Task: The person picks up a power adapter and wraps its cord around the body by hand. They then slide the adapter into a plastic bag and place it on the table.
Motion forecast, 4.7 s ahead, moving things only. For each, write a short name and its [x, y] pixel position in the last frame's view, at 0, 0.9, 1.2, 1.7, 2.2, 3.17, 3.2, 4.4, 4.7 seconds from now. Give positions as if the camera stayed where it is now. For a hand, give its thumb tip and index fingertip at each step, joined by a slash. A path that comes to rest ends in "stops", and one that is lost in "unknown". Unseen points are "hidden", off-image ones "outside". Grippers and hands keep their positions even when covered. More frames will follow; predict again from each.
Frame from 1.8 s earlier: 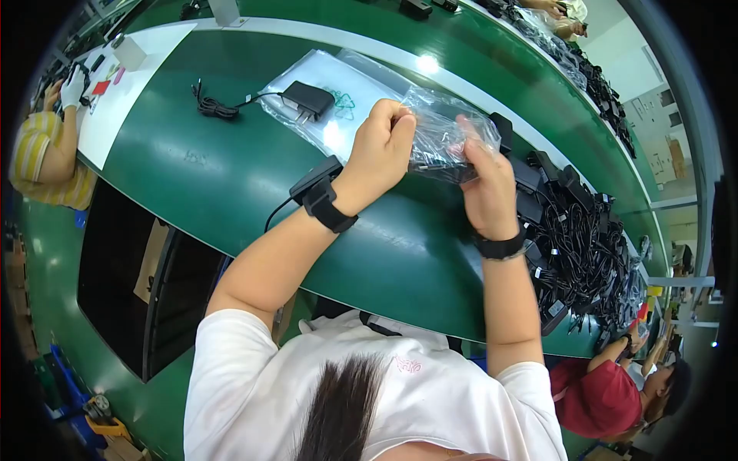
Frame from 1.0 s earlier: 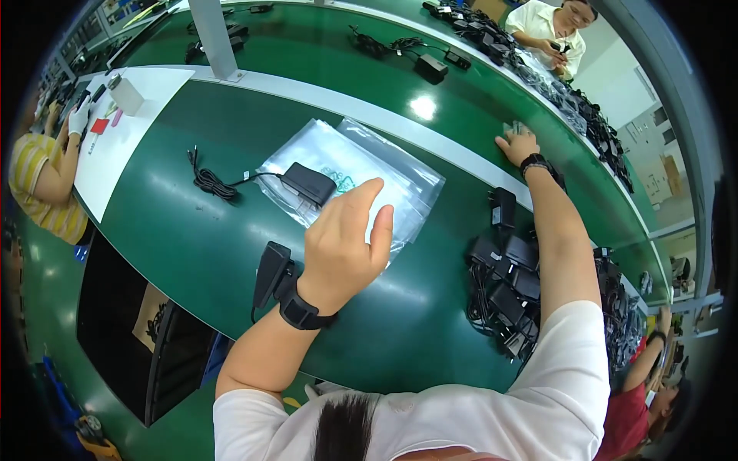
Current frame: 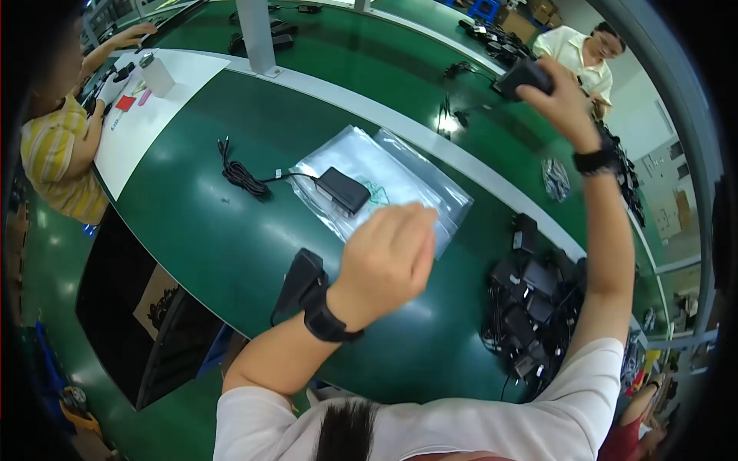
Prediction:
black power adapter with cord: [525, 78] [389, 200] [437, 242] [445, 249] [409, 274] [406, 243] [406, 244] [501, 228] [502, 224]
clear plastic bag: hidden hidden hidden hidden hidden [438, 220] [438, 220] [394, 218] [425, 223]
left hand: [425, 233]/[428, 211] [349, 176]/[390, 161] [462, 259]/[455, 229] [467, 267]/[459, 237] [442, 270]/[440, 241] [433, 257]/[428, 233] [433, 258]/[429, 234] [398, 212]/[375, 213] [443, 269]/[414, 265]
right hand: [525, 90]/[531, 68] [394, 297]/[393, 265] [463, 268]/[470, 228] [455, 279]/[472, 234] [468, 263]/[439, 266] [429, 275]/[438, 248] [430, 278]/[447, 245] [510, 236]/[495, 228] [514, 232]/[489, 227]

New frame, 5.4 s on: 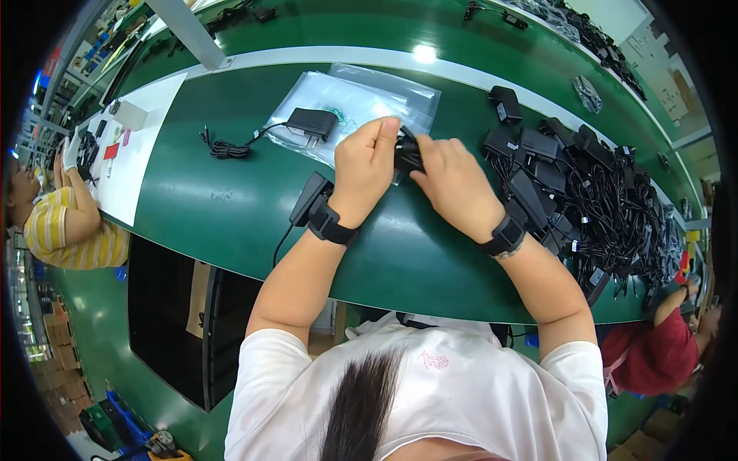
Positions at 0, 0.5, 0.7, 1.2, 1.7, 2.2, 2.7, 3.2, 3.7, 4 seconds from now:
black power adapter with cord: [408, 152] [459, 149] [464, 134] [449, 126] [440, 125] [431, 110] [386, 118] [398, 84] [363, 115] [356, 105]
clear plastic bag: [381, 121] [402, 111] [408, 84] [397, 68] [401, 109] [405, 94] [380, 110] [393, 76] [367, 125] [373, 113]
left hand: [392, 122]/[395, 126] [424, 155]/[427, 137] [425, 145]/[430, 122] [390, 131]/[390, 120] [370, 126]/[375, 120] [415, 158]/[414, 160] [399, 128]/[392, 125] [437, 144]/[433, 138] [354, 104]/[356, 81] [380, 115]/[385, 112]
right hand: [419, 174]/[425, 134] [429, 136]/[444, 137] [441, 115]/[437, 133] [442, 104]/[443, 120] [446, 115]/[444, 127] [437, 107]/[428, 114] [396, 147]/[398, 112] [404, 109]/[400, 100] [383, 133]/[385, 97] [393, 123]/[393, 94]

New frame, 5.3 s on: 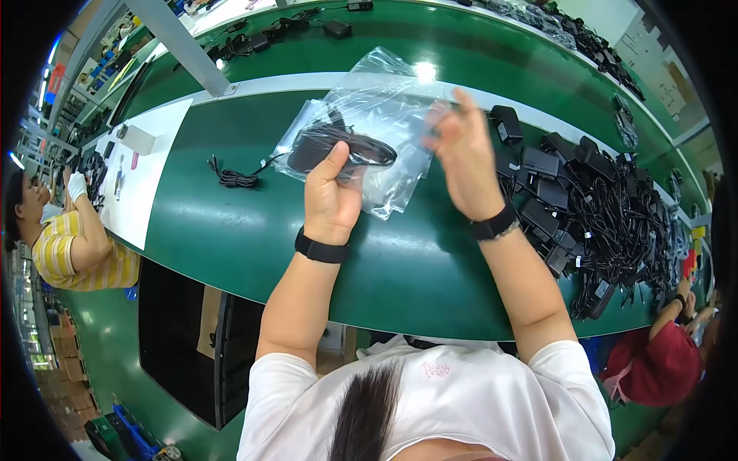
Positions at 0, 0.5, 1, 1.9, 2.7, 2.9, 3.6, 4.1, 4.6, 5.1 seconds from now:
black power adapter with cord: [326, 150] [383, 149] [370, 166] [440, 76] [506, 56] stops
clear plastic bag: [360, 121] [389, 138] [377, 166] [436, 78] [506, 56] stops
black power adapter with cord: [337, 29] [337, 29] [337, 29] [337, 29] [395, 38] outside [305, 145] [372, 153] [375, 158] [367, 161]
left hand: [343, 145]/[342, 131] [367, 153]/[346, 120] [338, 147]/[347, 131] [353, 143]/[326, 123] [356, 158]/[350, 157] [356, 150]/[347, 140] [287, 143]/[297, 105] [385, 154]/[377, 135] [388, 153]/[380, 137] [402, 171]/[374, 132]
right hand: [448, 123]/[451, 93] [408, 134]/[406, 135] [389, 153]/[392, 169] [446, 72]/[433, 65] [393, 47]/[390, 37] outside [383, 238]/[365, 171] [417, 148]/[414, 120] [408, 168]/[407, 131] [399, 189]/[392, 137]

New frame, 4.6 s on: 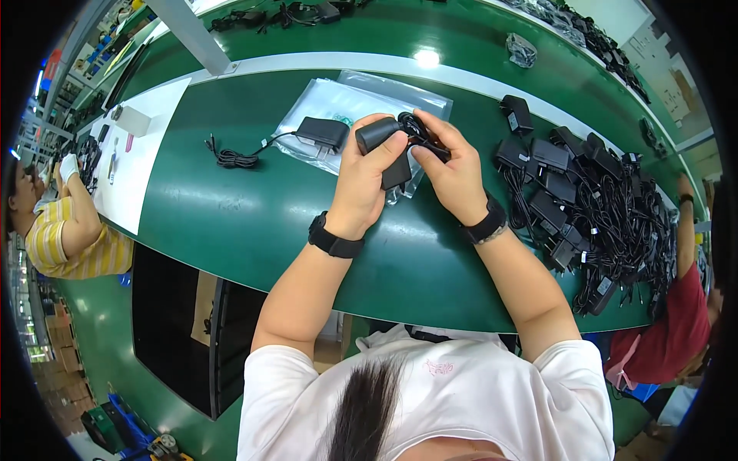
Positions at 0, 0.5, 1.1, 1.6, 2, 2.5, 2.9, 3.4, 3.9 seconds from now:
black power adapter with cord: [382, 141] [374, 143] [313, 133] [373, 142] [362, 134] [392, 121] [401, 124] [389, 111] [376, 93]
left hand: [400, 134]/[390, 118] [413, 154]/[384, 112] [360, 136]/[336, 98] [404, 155]/[389, 119] [392, 145]/[380, 121] [417, 132]/[385, 110] outside unknown
right hand: [418, 152]/[418, 113] [408, 173]/[403, 118] [397, 166]/[382, 180] [411, 155]/[399, 164] [438, 128]/[392, 137] [414, 144]/[411, 132] [416, 137]/[425, 119] [421, 135]/[432, 113] [415, 120]/[428, 101]

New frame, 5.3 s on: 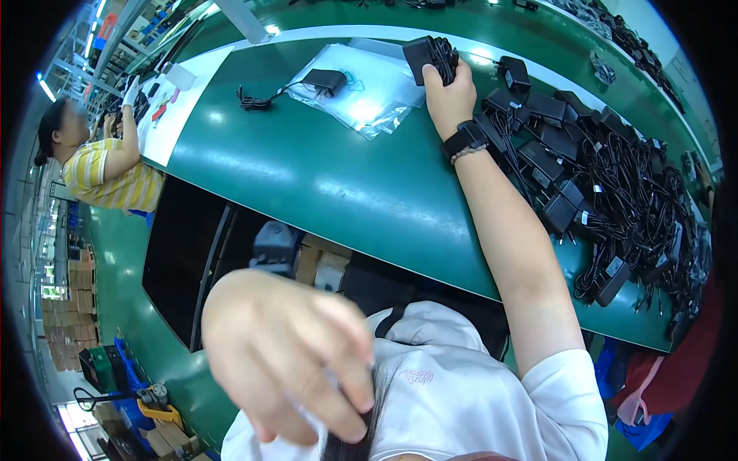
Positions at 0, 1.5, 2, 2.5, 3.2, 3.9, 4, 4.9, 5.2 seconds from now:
black power adapter with cord: [428, 59] [401, 57] [402, 54] [403, 56] [398, 52] [426, 42] [424, 43] stops
clear plastic bag: [360, 92] [360, 92] [360, 92] [360, 92] [360, 92] [360, 92] [360, 92] [374, 101] [366, 99]
right hand: [427, 64]/[448, 59] [402, 65]/[425, 52] [412, 64]/[432, 51] [403, 65]/[424, 51] [399, 61]/[415, 50] [422, 48]/[447, 44] [420, 46]/[446, 43] [419, 55]/[448, 46] [426, 52]/[449, 46]

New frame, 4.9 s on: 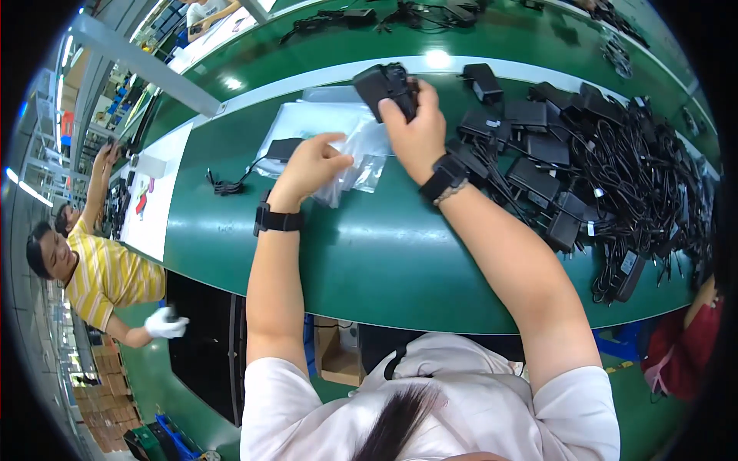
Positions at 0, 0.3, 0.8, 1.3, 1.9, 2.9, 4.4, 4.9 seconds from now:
black power adapter with cord: [384, 91] [389, 87] [369, 77] [376, 90] [345, 154] [334, 74] [322, 127] [299, 127]
clear plastic bag: [352, 156] [346, 156] [351, 143] [349, 135] [318, 127] [308, 72] [335, 131] [321, 119]
left hand: [347, 157]/[346, 152] [354, 157]/[335, 163] [357, 129]/[337, 142] [377, 153]/[351, 160] [317, 121]/[315, 130] [386, 112]/[374, 118] [333, 114]/[340, 106] [298, 111]/[309, 104]
right hand: [385, 100]/[412, 79] [391, 93]/[413, 76] [391, 72]/[377, 80] [391, 87]/[386, 90] [360, 163]/[346, 134] [352, 88]/[353, 61] [351, 121]/[351, 94] [355, 101]/[357, 105]

